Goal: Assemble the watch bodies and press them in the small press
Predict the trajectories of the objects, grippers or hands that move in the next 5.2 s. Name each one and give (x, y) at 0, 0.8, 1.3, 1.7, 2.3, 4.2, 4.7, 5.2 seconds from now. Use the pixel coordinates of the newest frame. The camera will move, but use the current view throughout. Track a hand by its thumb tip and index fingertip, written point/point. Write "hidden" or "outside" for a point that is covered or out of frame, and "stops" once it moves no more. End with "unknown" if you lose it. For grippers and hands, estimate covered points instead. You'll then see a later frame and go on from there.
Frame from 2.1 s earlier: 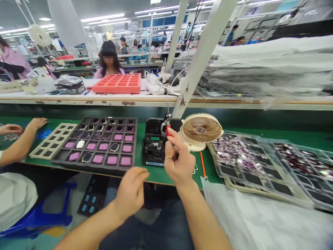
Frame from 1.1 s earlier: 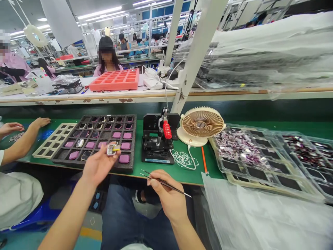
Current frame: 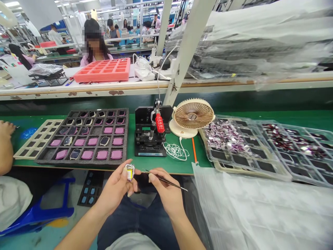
black tweezers: (166, 181) (168, 189) (143, 192) (147, 193) (146, 194) hidden (152, 205) (152, 210)
purple watch body: (129, 172) (134, 177) (138, 180) (139, 183) (136, 184) (110, 196) (123, 187) (122, 186)
left hand: (128, 169)/(132, 160) (136, 181)/(137, 163) (131, 175)/(138, 168) (134, 179)/(139, 173) (133, 181)/(137, 175) (124, 191)/(132, 186) (134, 187)/(137, 186) (133, 187)/(135, 184)
right hand: (150, 175)/(149, 174) (154, 180)/(149, 183) (142, 189)/(135, 178) (137, 190)/(138, 182) (139, 190)/(137, 183) unknown

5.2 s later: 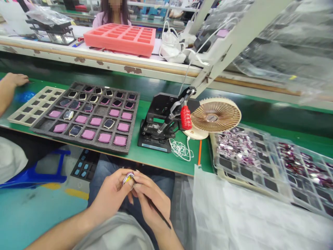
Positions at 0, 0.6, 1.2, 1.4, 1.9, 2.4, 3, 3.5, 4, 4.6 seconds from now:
black tweezers: (154, 207) (154, 203) (158, 208) (160, 204) (204, 157) (210, 166) (280, 165) (300, 165) (266, 165) (185, 218)
purple watch body: (129, 180) (130, 180) (132, 180) (135, 180) (142, 182) (147, 185) (147, 188) (155, 185) (155, 187) (162, 181)
left hand: (135, 179)/(137, 174) (138, 179)/(139, 171) (137, 179)/(139, 171) (135, 178)/(140, 170) (145, 181)/(147, 174) (150, 185)/(151, 181) (148, 184)/(152, 177) (155, 180)/(156, 174) (156, 181)/(156, 176) (160, 176)/(160, 170)
right hand: (139, 191)/(136, 188) (140, 188)/(136, 186) (141, 189)/(139, 187) (145, 188)/(144, 187) (197, 147)/(193, 146) (202, 157)/(192, 161) (263, 160)/(268, 164) (274, 163)/(268, 165) (253, 165)/(253, 169) (180, 204)/(174, 199)

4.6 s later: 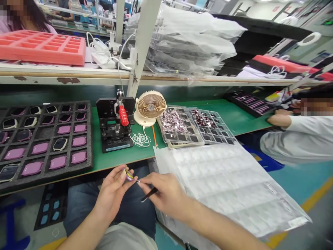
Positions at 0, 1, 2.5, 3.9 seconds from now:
black tweezers: (149, 194) (133, 196) (308, 186) (129, 207)
purple watch body: (129, 175) (124, 179) (139, 193) (116, 192)
left hand: (125, 172)/(125, 166) (124, 183)/(121, 173) (137, 187)/(139, 181) (116, 199)/(114, 182)
right hand: (144, 185)/(139, 184) (132, 185)/(133, 186) (294, 187)/(299, 191) (123, 200)/(119, 190)

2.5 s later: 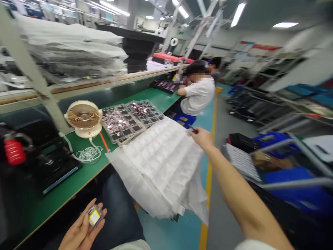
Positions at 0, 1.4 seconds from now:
black tweezers: (193, 129) outside
purple watch body: (94, 216) (49, 246)
left hand: (86, 212)/(93, 202) outside/(47, 233)
right hand: (189, 134)/(192, 134) (64, 245)/(47, 242)

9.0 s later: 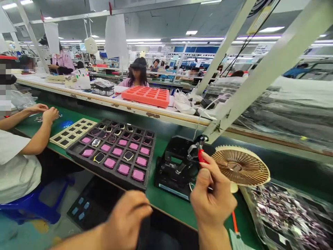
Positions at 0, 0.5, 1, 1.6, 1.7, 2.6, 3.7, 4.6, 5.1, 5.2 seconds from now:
black tweezers: hidden (209, 240) (182, 229) (167, 233) (167, 233) (165, 237) (243, 247) outside outside outside
purple watch body: (112, 139) (112, 144) (112, 151) (141, 202) (141, 203) (141, 205) (161, 229) (163, 249) outside outside
left hand: (137, 209)/(151, 203) (120, 136)/(118, 133) (113, 149)/(116, 145) (147, 202)/(148, 194) (146, 202)/(147, 195) (148, 205)/(147, 197) (159, 220)/(164, 220) unknown
right hand: (203, 170)/(202, 159) (208, 217)/(189, 218) (176, 222)/(167, 215) (149, 215)/(147, 210) (149, 215)/(148, 209) (149, 219)/(147, 212) (223, 218)/(217, 216) (320, 247)/(332, 249) (329, 242)/outside outside

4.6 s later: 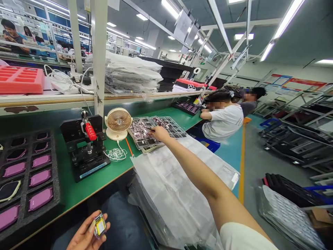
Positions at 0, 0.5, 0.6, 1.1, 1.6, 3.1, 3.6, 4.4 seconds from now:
black tweezers: (152, 130) (153, 128) (154, 128) (120, 195) (114, 203) (233, 167) (229, 165) (137, 211)
purple watch body: (100, 218) (105, 222) (105, 219) (92, 201) (85, 220) hidden hidden (121, 231)
small metallic watch part: hidden hidden hidden (101, 207) (93, 216) hidden hidden hidden
right hand: (149, 134)/(151, 132) (149, 130)/(152, 130) (151, 130)/(155, 132) (102, 204)/(109, 216) (96, 210)/(102, 225) (229, 171)/(233, 171) (228, 170)/(233, 169) (126, 211)/(122, 208)

